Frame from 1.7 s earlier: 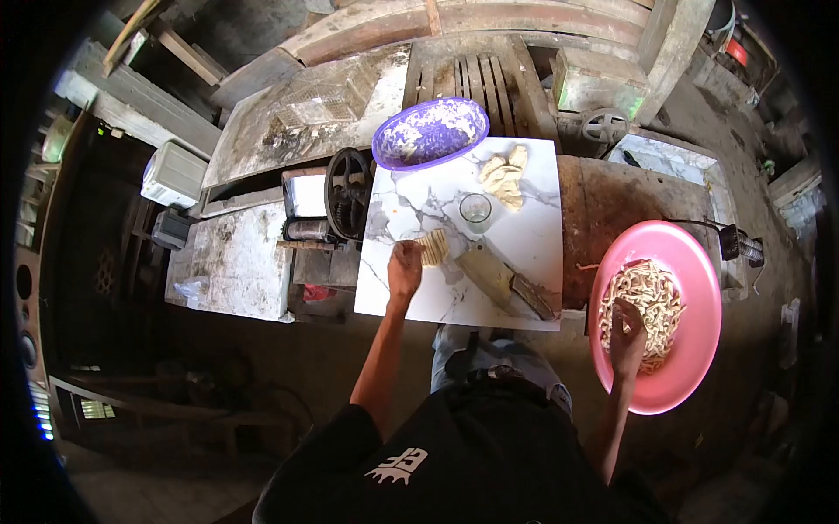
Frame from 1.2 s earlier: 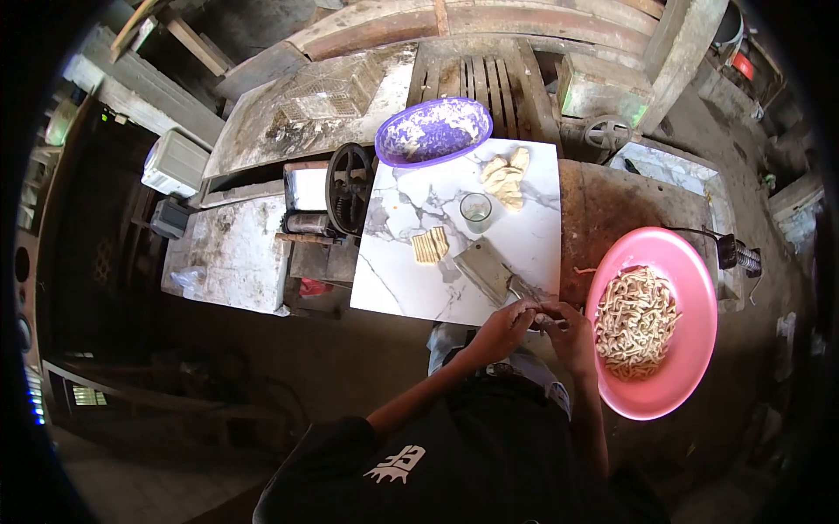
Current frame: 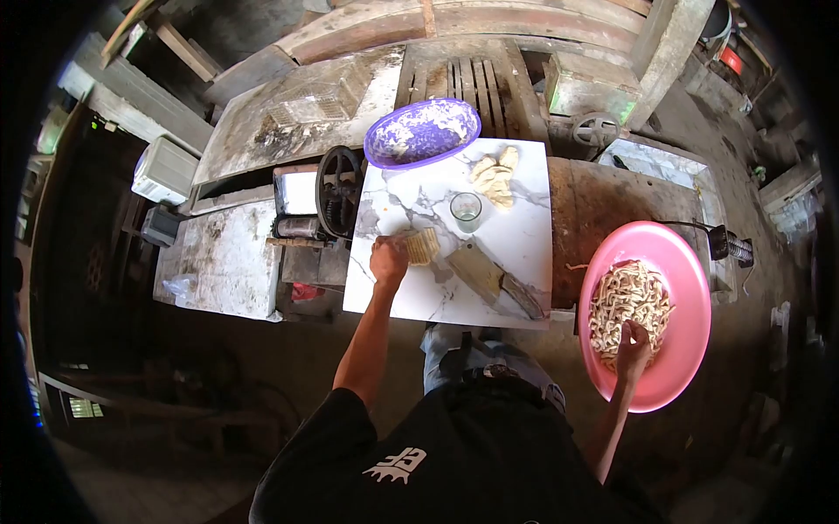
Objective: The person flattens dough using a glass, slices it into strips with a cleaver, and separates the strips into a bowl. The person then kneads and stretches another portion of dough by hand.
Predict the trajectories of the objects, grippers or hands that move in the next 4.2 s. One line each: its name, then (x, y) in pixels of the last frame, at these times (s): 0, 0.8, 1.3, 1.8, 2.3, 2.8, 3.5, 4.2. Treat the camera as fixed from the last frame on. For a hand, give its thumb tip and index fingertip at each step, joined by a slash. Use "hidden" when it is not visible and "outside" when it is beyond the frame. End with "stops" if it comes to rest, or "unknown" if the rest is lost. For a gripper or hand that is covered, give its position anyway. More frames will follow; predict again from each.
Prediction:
thin dough strip: (406, 248) (430, 261) (555, 305) (620, 302) hidden hidden hidden hidden
thin dough strip: hidden hidden hidden hidden hidden (412, 248) (542, 315) (643, 309)
left hand: (403, 241)/(401, 236) (431, 256)/(434, 258) (547, 303)/(545, 296) (462, 255)/(467, 247) (408, 241)/(402, 241) (416, 250)/(411, 249) (542, 314)/(539, 310) (415, 245)/(412, 236)
right hand: (627, 325)/(629, 322) (612, 306)/(612, 299) (552, 304)/(556, 285) (614, 312)/(614, 303) (636, 330)/(636, 320) (631, 322)/(633, 312) (547, 326)/(552, 308) (639, 315)/(639, 308)

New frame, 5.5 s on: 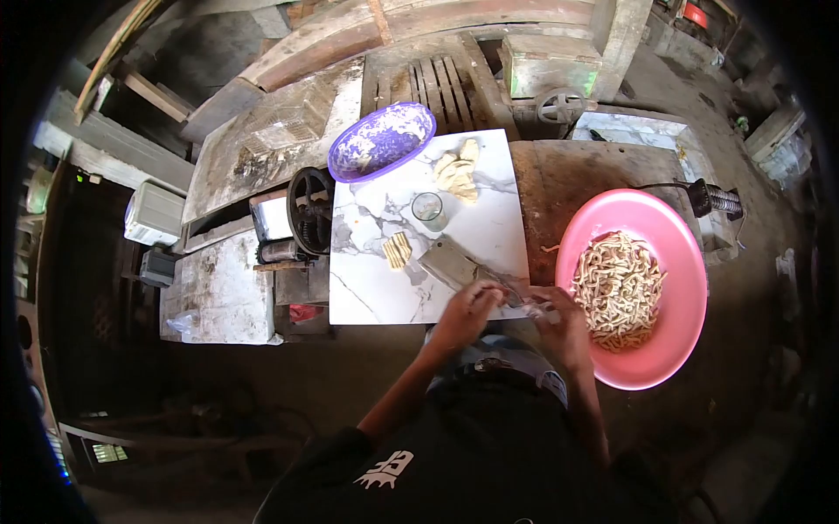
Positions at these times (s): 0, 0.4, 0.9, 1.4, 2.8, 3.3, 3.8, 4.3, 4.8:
thin dough strip: (511, 296) (535, 305) (645, 298) hidden hidden hidden hidden hidden hidden
thin dough strip: hidden hidden hidden hidden (401, 254) (523, 284) (627, 295) hidden hidden
thin dough strip: hidden hidden hidden hidden (386, 252) (376, 253) (388, 266) (487, 275) (542, 296)
left hand: (493, 292)/(497, 291) (528, 302)/(533, 300) (379, 251)/(376, 244) (381, 248)/(380, 246) (383, 245)/(384, 244) (378, 251)/(381, 253) (391, 267)/(392, 267) (487, 263)/(491, 266) (536, 272)/(543, 268)
right hand: (537, 306)/(537, 291) (550, 312)/(550, 296) (639, 302)/(640, 294) (625, 293)/(629, 290) (401, 257)/(407, 250) (513, 286)/(514, 279) (620, 290)/(621, 287) (489, 282)/(487, 264) (620, 297)/(626, 283)

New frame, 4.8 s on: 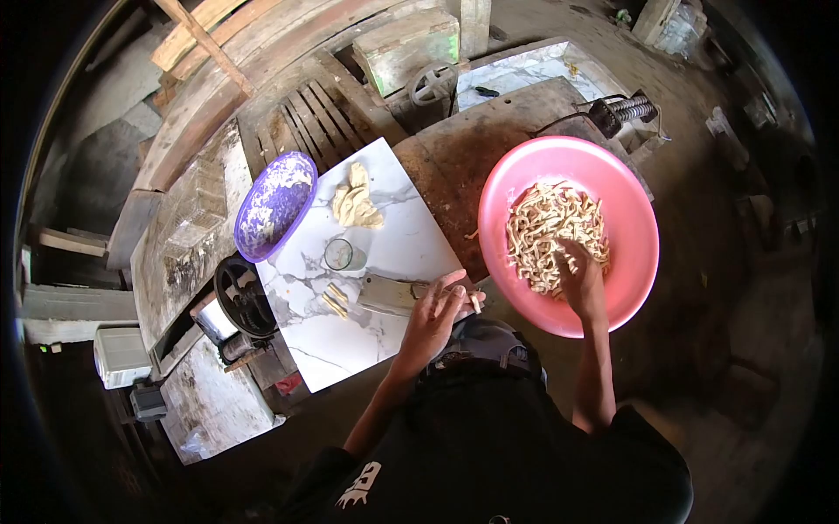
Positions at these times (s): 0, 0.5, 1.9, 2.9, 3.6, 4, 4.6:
thin dough strip: hidden hidden hidden (321, 300) (317, 326) (322, 344) (353, 338)
left hand: (457, 285)/(466, 273) (476, 287)/(480, 272) (323, 300)/(321, 299) (322, 298)/(321, 295) (318, 325)/(318, 326) (321, 345)/(320, 345) (342, 342)/(342, 342)
right hand: (558, 258)/(559, 240) (506, 308)/(499, 294) (337, 293)/(332, 287) (335, 291)/(337, 284) (329, 295)/(333, 289) (335, 296)/(338, 291) (365, 303)/(363, 293)

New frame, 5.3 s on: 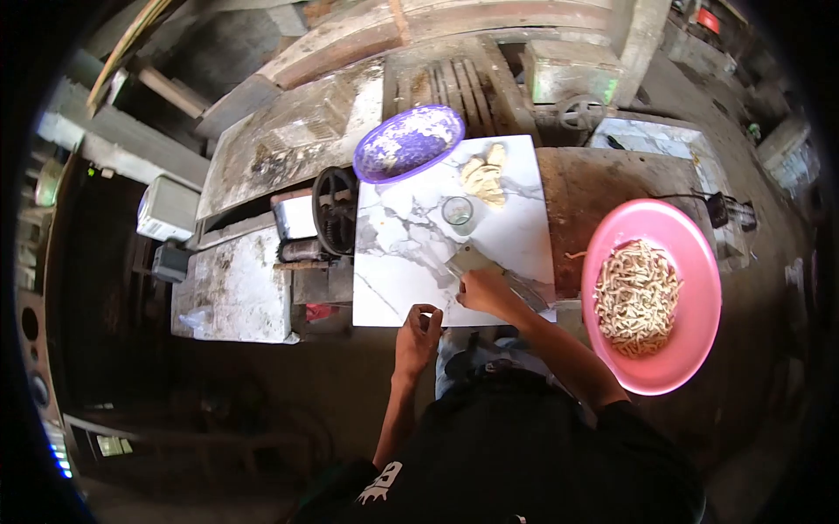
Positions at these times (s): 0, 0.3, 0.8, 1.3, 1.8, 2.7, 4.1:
thin dough strip: (430, 314) (469, 306) (496, 295) (527, 307) (606, 313) (617, 338) hidden
thin dough strip: (459, 286) (559, 293) (672, 277) (684, 261) hidden hidden hidden
left hand: (439, 313)/(433, 313) (467, 303)/(460, 303) (504, 298)/(497, 296) (531, 311)/(526, 307) (608, 309)/(609, 306) (614, 325)/(618, 311) (467, 222)/(441, 206)
right hand: (463, 293)/(467, 289) (576, 300)/(575, 292) (673, 277)/(679, 270) (687, 266)/(685, 260) (605, 318)/(600, 304) (618, 344)/(614, 323) (517, 296)/(526, 279)

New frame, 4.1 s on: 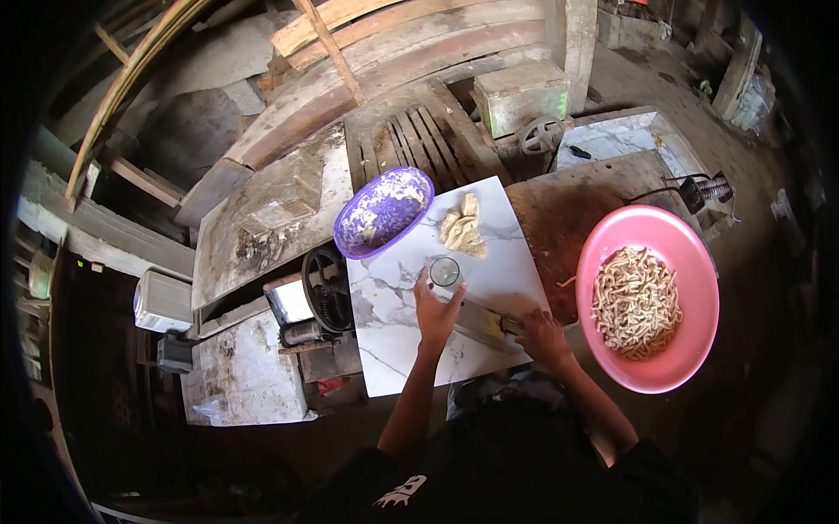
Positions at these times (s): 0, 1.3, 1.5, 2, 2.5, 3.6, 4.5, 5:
clear drinking glass: (444, 275) (511, 253) stops
metal cleaver: (488, 325) (469, 322) (464, 321) (460, 316) (450, 326) (395, 274) (433, 313) (420, 316)
lump of pale dough: (473, 246) (472, 239) (472, 239) (450, 248) (450, 257) (424, 310) (412, 359) (406, 352)
left hand: (456, 282)/(428, 271) (486, 260)/(487, 238) (484, 255)/(487, 243) (459, 259)/(454, 256) (454, 257)/(447, 248) (422, 321)/(418, 311) (387, 335)/(406, 349) (388, 320)/(390, 346)
right hand: (519, 338)/(523, 320) (523, 343)/(521, 320) (523, 343)/(521, 320) (522, 345)/(521, 320) (508, 360)/(519, 339) (459, 287)/(466, 279) (508, 344)/(512, 317) (502, 345)/(510, 321)

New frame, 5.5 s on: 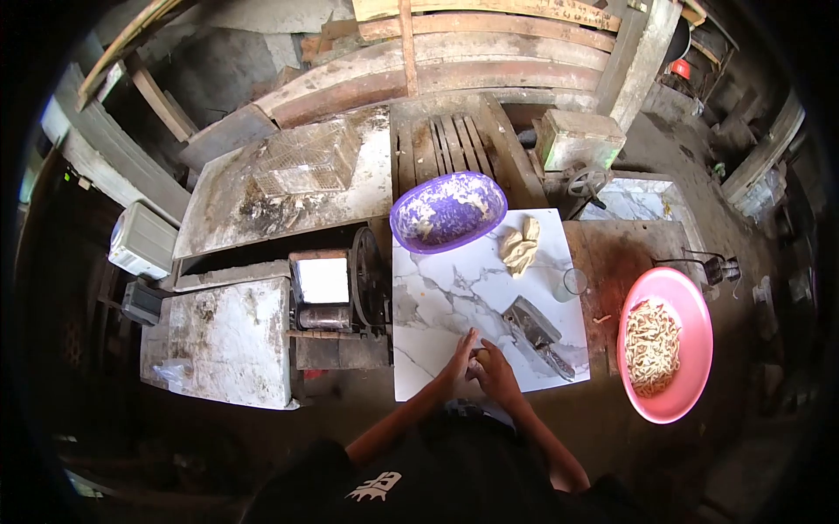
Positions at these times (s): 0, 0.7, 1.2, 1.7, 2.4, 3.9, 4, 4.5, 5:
lump of pale dough: (476, 358) (517, 330) (520, 331) (485, 342) (462, 349) (479, 331) (478, 332) (475, 343) (481, 359)
left hand: (470, 332)/(480, 335) (470, 340)/(478, 345) (464, 337)/(474, 346) (453, 339)/(458, 343) (462, 342)/(458, 341) (478, 336)/(472, 319) (479, 332)/(475, 321) (475, 327)/(471, 331) (468, 323)/(477, 344)
right hand: (473, 364)/(481, 341) (519, 325)/(510, 334) (520, 330)/(511, 324) (478, 351)/(478, 333) (464, 356)/(467, 343) (480, 343)/(482, 331) (482, 340)/(483, 334) (479, 354)/(485, 341) (478, 369)/(477, 345)

